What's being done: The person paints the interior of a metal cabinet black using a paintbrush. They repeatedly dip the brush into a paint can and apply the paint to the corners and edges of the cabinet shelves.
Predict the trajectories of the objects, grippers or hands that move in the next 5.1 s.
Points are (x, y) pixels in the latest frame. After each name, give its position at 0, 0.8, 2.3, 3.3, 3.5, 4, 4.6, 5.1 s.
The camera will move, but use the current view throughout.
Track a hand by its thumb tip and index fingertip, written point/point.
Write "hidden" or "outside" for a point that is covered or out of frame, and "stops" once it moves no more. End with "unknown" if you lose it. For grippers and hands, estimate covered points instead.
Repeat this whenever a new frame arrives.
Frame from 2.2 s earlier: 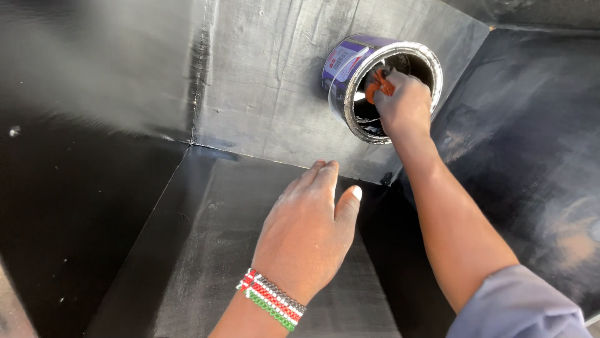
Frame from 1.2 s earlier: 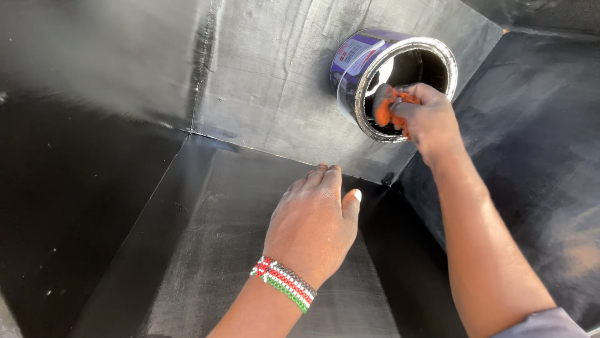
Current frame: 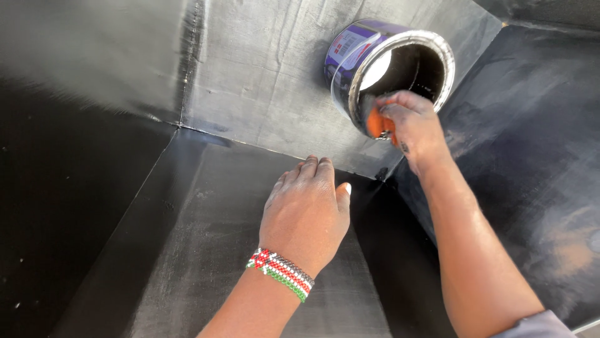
orange cloth paint pad with blackened tip: (377, 119) (380, 93) (385, 220) (359, 255) (357, 237) outside outside (328, 184)
left hand: (342, 187)/(326, 169) (346, 187)/(327, 165) (324, 188)/(308, 178) (338, 222)/(324, 214) (310, 204)/(299, 205) (319, 218)/(304, 229) (312, 216)/(292, 222) (305, 207)/(285, 213)
right hand: (385, 113)/(377, 107) (391, 88)/(385, 94) (381, 205)/(362, 200) (352, 252)/(347, 256) (364, 232)/(368, 244) outside outside (333, 191)/(330, 189)

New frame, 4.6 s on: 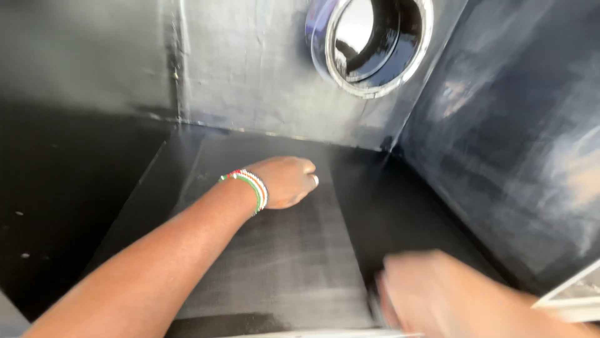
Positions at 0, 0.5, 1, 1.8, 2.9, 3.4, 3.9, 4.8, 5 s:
orange cloth paint pad with blackened tip: (379, 297) (332, 155) (320, 149) (351, 258) (461, 301) (490, 323) (296, 301) (479, 316) (430, 315)
left hand: (310, 177)/(291, 184) (301, 169)/(282, 176) (296, 174)/(287, 185) (279, 292)/(281, 239) outside outside outside outside outside
right hand: (375, 312)/(408, 313) (337, 162)/(335, 161) (325, 150)/(322, 153) (354, 269)/(364, 272) (478, 288)/(467, 284) (502, 317)/(503, 304) (298, 294)/(300, 285) (485, 313)/(474, 294) (453, 326)/(435, 304)

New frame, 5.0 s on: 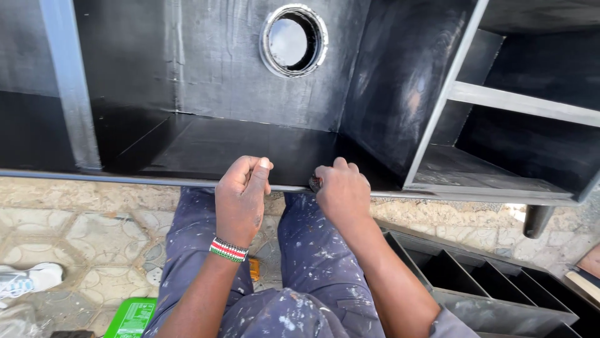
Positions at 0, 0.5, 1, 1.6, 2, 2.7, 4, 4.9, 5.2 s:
orange cloth paint pad with blackened tip: (317, 183) (424, 194) (411, 191) (436, 187) (453, 185) (444, 200) hidden (266, 180) (159, 171)
left hand: (263, 161)/(273, 168) (339, 170)/(344, 176) (360, 170)/(363, 175) (362, 165)/(364, 171) (376, 175)/(375, 185) (381, 173)/(381, 183) (68, 154)/(90, 152) (40, 175)/(58, 170) outside/(17, 187)
right hand: (328, 186)/(320, 179) (432, 195)/(425, 195) (414, 197)/(405, 196) (385, 187)/(386, 187) (453, 198)/(444, 191) (446, 192)/(441, 193) (165, 182)/(169, 181) (260, 175)/(263, 170) (147, 167)/(157, 163)

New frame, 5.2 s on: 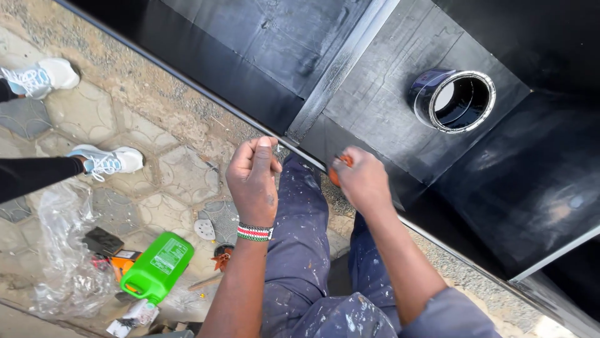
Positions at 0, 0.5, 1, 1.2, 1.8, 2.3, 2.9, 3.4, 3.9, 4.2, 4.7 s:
orange cloth paint pad with blackened tip: (339, 169) (368, 201) (501, 282) (465, 264) (344, 184) (363, 183) (464, 267) (371, 239) (326, 194) (360, 186) (363, 169)
left hand: (264, 140)/(277, 142) (294, 166)/(306, 165) (333, 177)/(344, 181) (332, 171)/(342, 175) (303, 139)/(315, 142) (331, 139)/(340, 141) (329, 150)/(338, 156) (311, 142)/(321, 147) (255, 122)/(268, 142) (265, 128)/(279, 148) (293, 121)/(307, 143)
right hand: (335, 162)/(337, 161) (369, 208)/(375, 196) (493, 279)/(515, 293) (468, 261)/(471, 266) (350, 175)/(350, 178) (361, 177)/(363, 178) (469, 266)/(473, 269) (378, 233)/(371, 225) (325, 191)/(331, 187) (363, 181)/(378, 172) (369, 166)/(371, 160)

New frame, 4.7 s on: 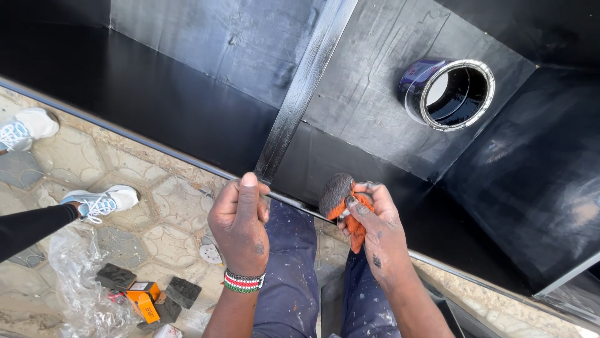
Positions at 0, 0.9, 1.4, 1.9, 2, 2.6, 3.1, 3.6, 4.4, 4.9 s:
orange cloth paint pad with blackened tip: (345, 205) (410, 206) (424, 211) (431, 215) (437, 207) (469, 155) (469, 105) (453, 93) (442, 90) (444, 106)
left hand: (247, 177)/(270, 196) (323, 191)/(344, 220) unknown
right hand: (351, 202)/(353, 192) (431, 187)/(426, 196) (446, 189)/(440, 200) (450, 196)/(449, 206) (455, 192)/(454, 191) (474, 158)/(481, 155) (461, 110)/(476, 112) (456, 99)/(458, 99) (442, 92)/(444, 89) (449, 105)/(448, 96)

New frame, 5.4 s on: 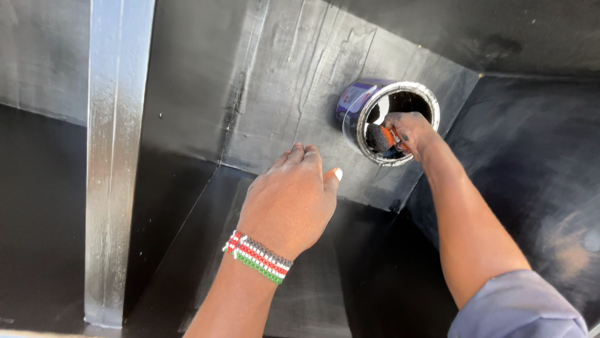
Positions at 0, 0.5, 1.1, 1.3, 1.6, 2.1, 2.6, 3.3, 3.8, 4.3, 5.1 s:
orange cloth paint pad with blackened tip: (383, 138) (340, 270) (329, 320) (321, 219) (336, 300) (310, 211) (409, 218) (379, 115) (390, 132) (388, 144) (307, 237)
left hand: (333, 174)/(310, 154) (335, 178)/(318, 167) (290, 206)/(281, 204) (286, 204)/(273, 212) (289, 197)/(275, 209) (293, 184)/(275, 200) (335, 189)/(333, 184) (322, 144)/(311, 140) (305, 147)/(295, 135) (302, 155)/(296, 144) (296, 169)/(286, 165)
right hand: (392, 130)/(399, 128) (339, 279)/(331, 281) (339, 307)/(352, 313) (325, 219)/(326, 225) (334, 304)/(344, 307) (313, 208)/(314, 208) (410, 215)/(427, 190) (382, 122)/(384, 112) (394, 130)/(392, 121) (391, 135)/(390, 140) (299, 234)/(300, 238)

